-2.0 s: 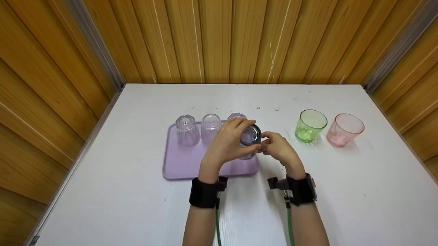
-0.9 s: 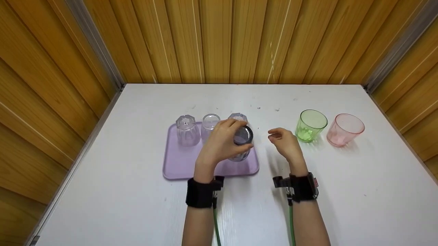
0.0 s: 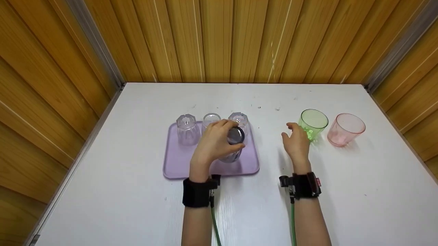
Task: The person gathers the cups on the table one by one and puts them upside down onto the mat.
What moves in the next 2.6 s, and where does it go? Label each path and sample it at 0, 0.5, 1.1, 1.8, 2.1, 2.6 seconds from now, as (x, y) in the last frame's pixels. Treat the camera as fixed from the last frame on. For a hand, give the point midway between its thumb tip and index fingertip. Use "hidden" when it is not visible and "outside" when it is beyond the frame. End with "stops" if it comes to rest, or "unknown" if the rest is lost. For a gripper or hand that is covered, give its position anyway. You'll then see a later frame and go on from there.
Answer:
dark gray glass cup: (233, 144) (227, 144) (216, 146) (205, 146) (199, 145) (190, 146)
left hand: (244, 138) (239, 138) (227, 138) (215, 136) (210, 136) (200, 137)
right hand: (289, 131) (297, 127) (304, 128) (307, 130) stops

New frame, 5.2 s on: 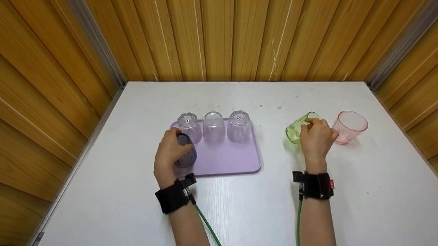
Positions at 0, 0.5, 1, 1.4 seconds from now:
green glass cup: (302, 128) (298, 129) (294, 130) (291, 131)
left hand: (190, 141) (192, 137) (208, 130) (224, 130)

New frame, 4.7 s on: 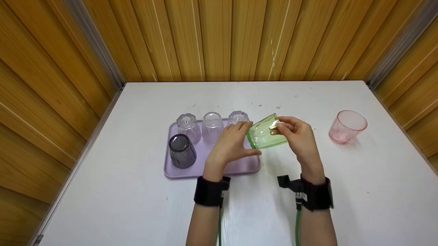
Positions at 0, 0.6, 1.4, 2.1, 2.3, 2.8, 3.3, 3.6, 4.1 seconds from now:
green glass cup: (267, 133) (263, 133) (262, 132) (260, 132) (259, 133) (258, 132) stops
left hand: (260, 140) (258, 141) (256, 139) (254, 138) (253, 138) stops

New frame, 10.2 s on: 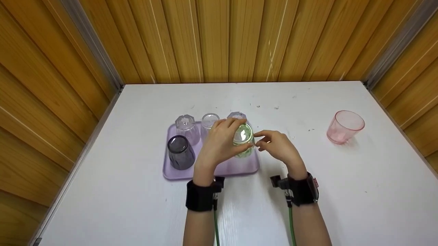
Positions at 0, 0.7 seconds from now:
right hand: (259, 142) (270, 135)

